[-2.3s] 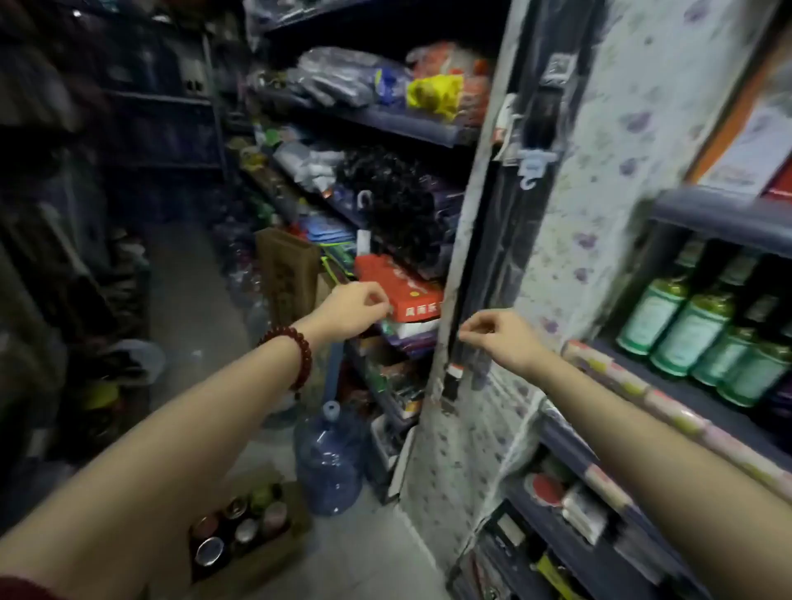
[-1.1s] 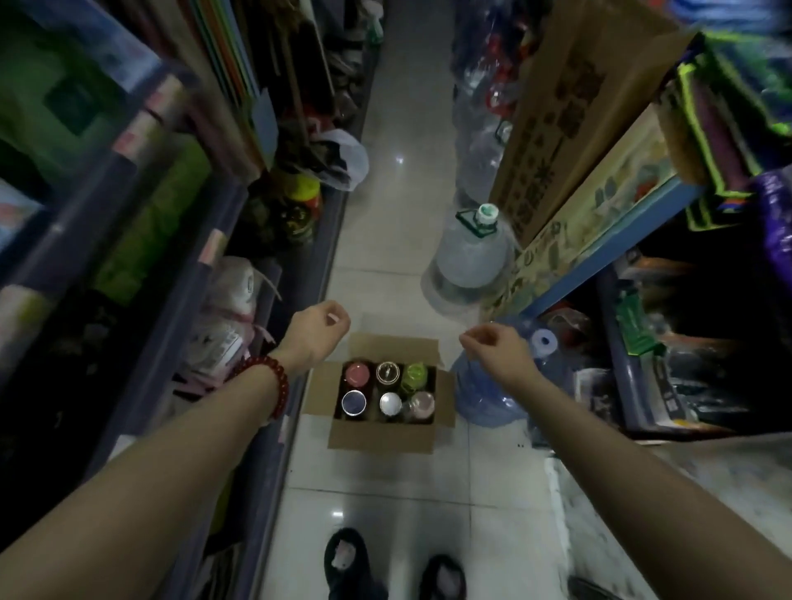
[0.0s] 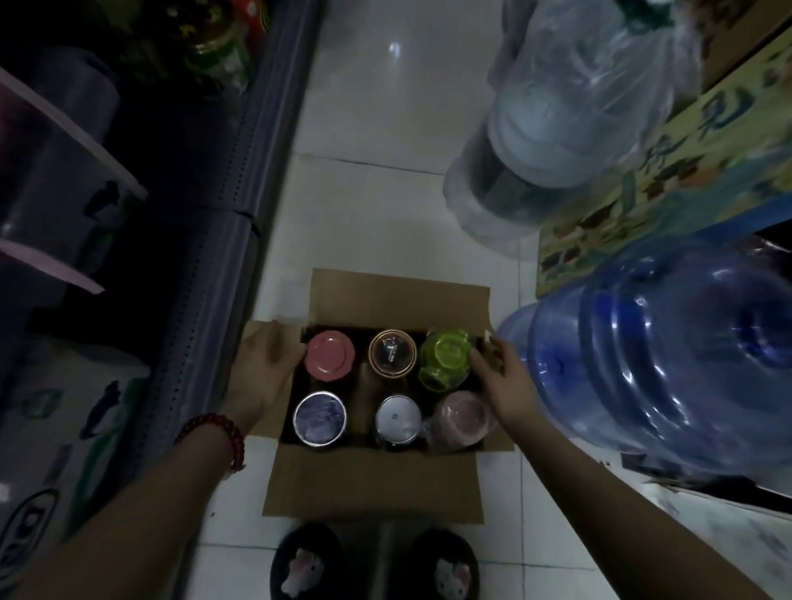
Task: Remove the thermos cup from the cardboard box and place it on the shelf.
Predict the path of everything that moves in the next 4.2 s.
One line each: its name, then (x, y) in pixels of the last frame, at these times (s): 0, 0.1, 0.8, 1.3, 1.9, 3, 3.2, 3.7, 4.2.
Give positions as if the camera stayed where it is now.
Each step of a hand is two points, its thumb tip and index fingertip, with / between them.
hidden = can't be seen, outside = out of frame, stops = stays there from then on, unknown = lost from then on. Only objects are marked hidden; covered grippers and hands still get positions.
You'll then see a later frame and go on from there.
open cardboard box: (384, 396) (382, 396) (378, 397) (379, 402) (379, 402) outside hidden hidden hidden
red thermos with black label: (329, 356) (329, 356) (329, 356) (329, 356) (325, 363) (204, 506) hidden hidden hidden
gold thermos: (392, 354) (392, 354) (392, 354) (392, 354) (388, 365) (556, 470) hidden hidden hidden
dark navy thermos: (319, 418) (319, 418) (319, 418) (319, 418) (313, 421) outside hidden hidden hidden
clear glass cup with silver lid: (398, 419) (398, 419) (398, 419) (398, 419) (390, 424) outside hidden hidden hidden
green plastic water cup: (445, 359) (445, 359) (445, 359) (445, 359) (444, 370) outside hidden hidden hidden
pink plastic water cup in wrapper: (459, 419) (459, 419) (459, 419) (459, 419) (456, 434) outside hidden hidden hidden
left hand: (303, 342)/(284, 329) (306, 343)/(283, 322) (322, 385)/(303, 331) (264, 337)/(254, 352) (266, 345)/(267, 351) unknown
right hand: (467, 345)/(477, 339) (491, 338)/(485, 339) (471, 366)/(480, 352) (510, 388)/(521, 372) (510, 379)/(515, 364) outside unknown

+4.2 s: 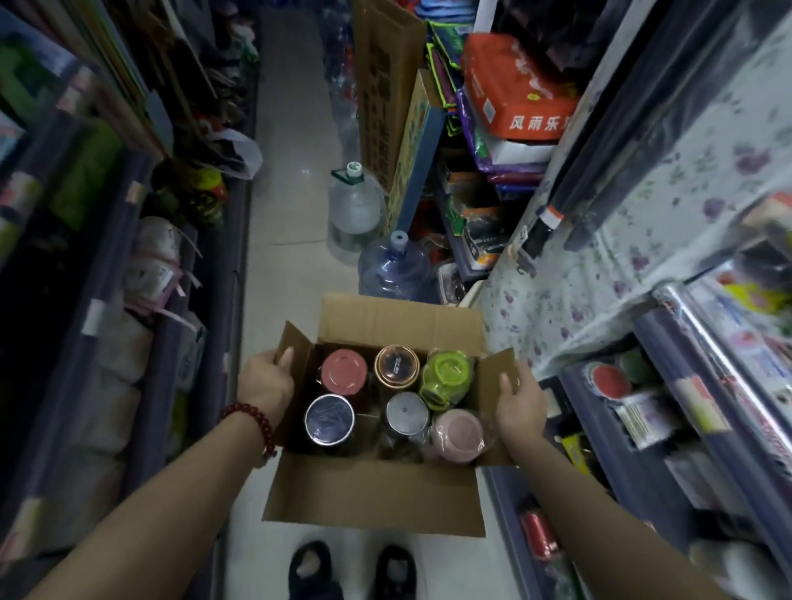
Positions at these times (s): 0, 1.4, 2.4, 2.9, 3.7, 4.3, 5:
open cardboard box: (389, 414) (379, 486) (374, 478) stops
red thermos with black label: (344, 372) (353, 467) (347, 458) (351, 458) (349, 454) (346, 453) (351, 424)
gold thermos: (396, 367) (381, 469) (376, 457) (377, 456) (375, 455) (377, 453) (395, 432)
dark navy thermos: (329, 421) (345, 495) (343, 491) stops
clear glass cup with silver lid: (406, 417) (389, 499) (380, 492) stops
green plastic water cup: (445, 377) (408, 469) (403, 459) stops
pink plastic water cup in wrapper: (457, 435) (414, 503) (410, 491) stops
left hand: (289, 347)/(290, 359) (324, 457)/(324, 463) (317, 450)/(308, 448) (345, 442)/(334, 434) (362, 460)/(351, 438) (360, 460)/(348, 439) (364, 415)/(340, 390)
right hand: (506, 375)/(515, 361) (441, 468)/(443, 459) (440, 462)/(444, 456) (413, 450)/(420, 442) (367, 452)/(382, 434) (362, 461)/(380, 437) (389, 422)/(411, 404)

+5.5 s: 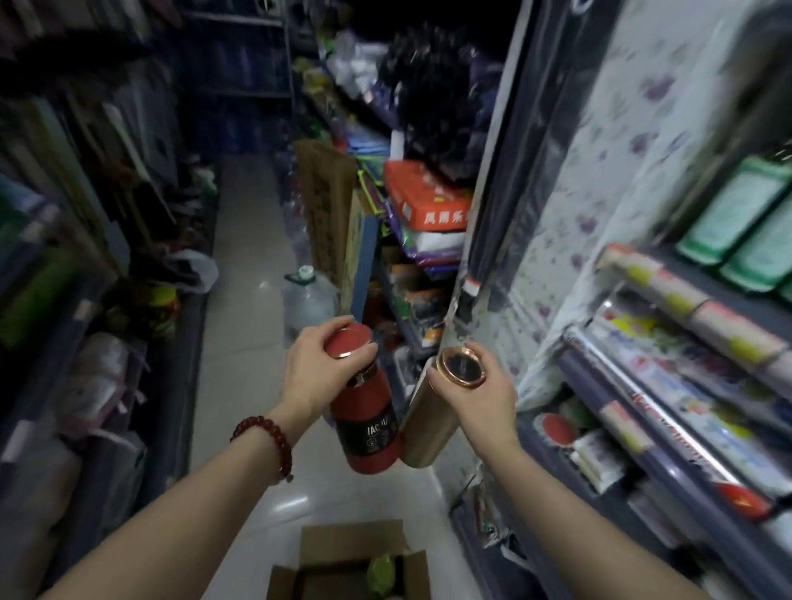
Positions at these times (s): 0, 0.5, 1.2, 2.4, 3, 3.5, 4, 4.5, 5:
red thermos with black label: (361, 402) (500, 213) hidden hidden hidden hidden outside outside hidden
gold thermos: (439, 408) (631, 254) hidden hidden hidden hidden hidden hidden hidden
left hand: (379, 346)/(359, 318) (577, 91)/(537, 91) unknown
right hand: (429, 372)/(455, 346) (643, 148)/(715, 144) unknown

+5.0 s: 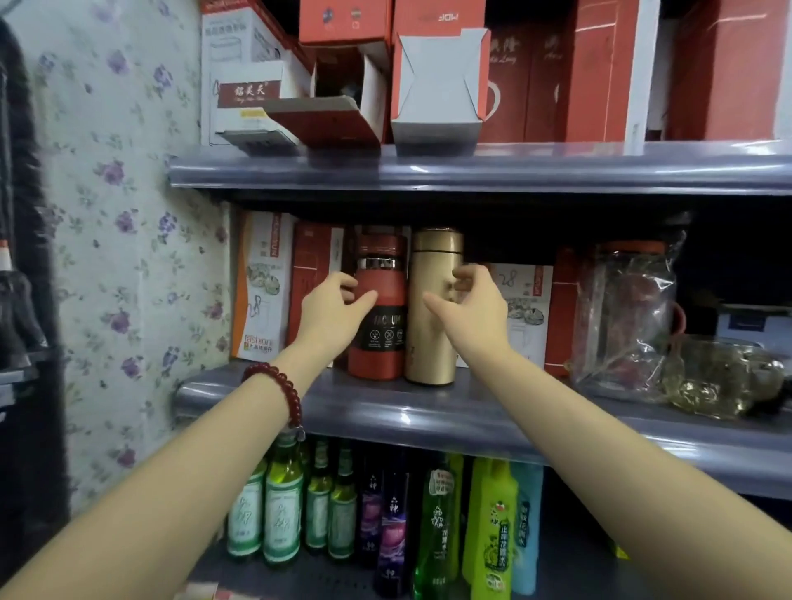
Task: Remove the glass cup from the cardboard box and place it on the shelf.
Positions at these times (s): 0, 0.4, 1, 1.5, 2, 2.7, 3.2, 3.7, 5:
left hand: (373, 290)/(358, 282) (284, 386)/(271, 367) outside outside unknown
right hand: (424, 292)/(449, 271) (341, 398)/(349, 375) outside outside outside outside outside unknown

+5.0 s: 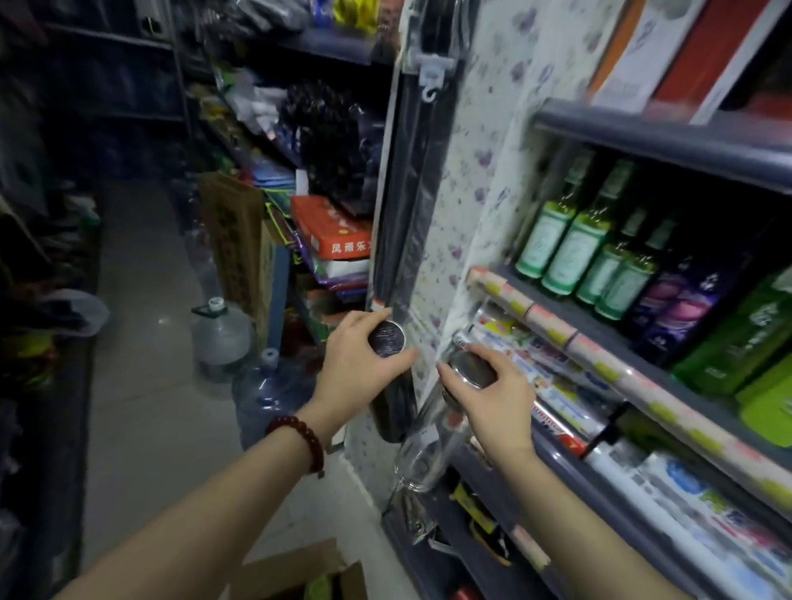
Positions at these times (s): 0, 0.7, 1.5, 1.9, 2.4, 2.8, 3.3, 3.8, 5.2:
dark navy thermos: (391, 381) (673, 98) outside outside outside outside outside outside outside
clear glass cup with silver lid: (443, 421) (707, 207) outside outside outside outside outside outside outside
left hand: (417, 346)/(391, 304) outside unknown
right hand: (438, 366)/(463, 346) outside unknown

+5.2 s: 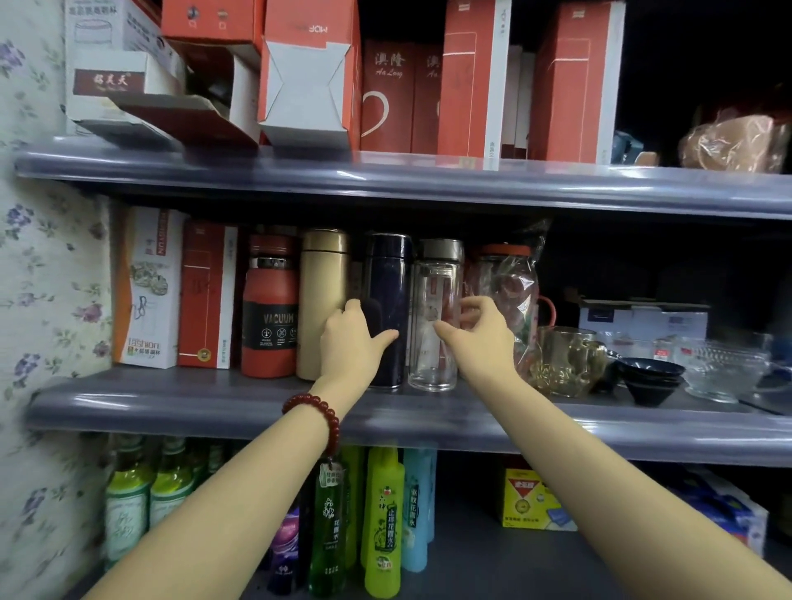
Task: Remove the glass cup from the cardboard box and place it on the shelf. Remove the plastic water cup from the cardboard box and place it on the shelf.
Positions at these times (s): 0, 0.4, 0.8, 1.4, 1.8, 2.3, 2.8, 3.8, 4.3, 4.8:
left hand: (394, 325)/(358, 302) (326, 340)/(312, 328) (140, 452)/(123, 441) outside outside outside outside outside outside outside
right hand: (437, 318)/(458, 299) (350, 363)/(363, 349) (153, 490)/(170, 467) outside outside outside outside outside outside outside

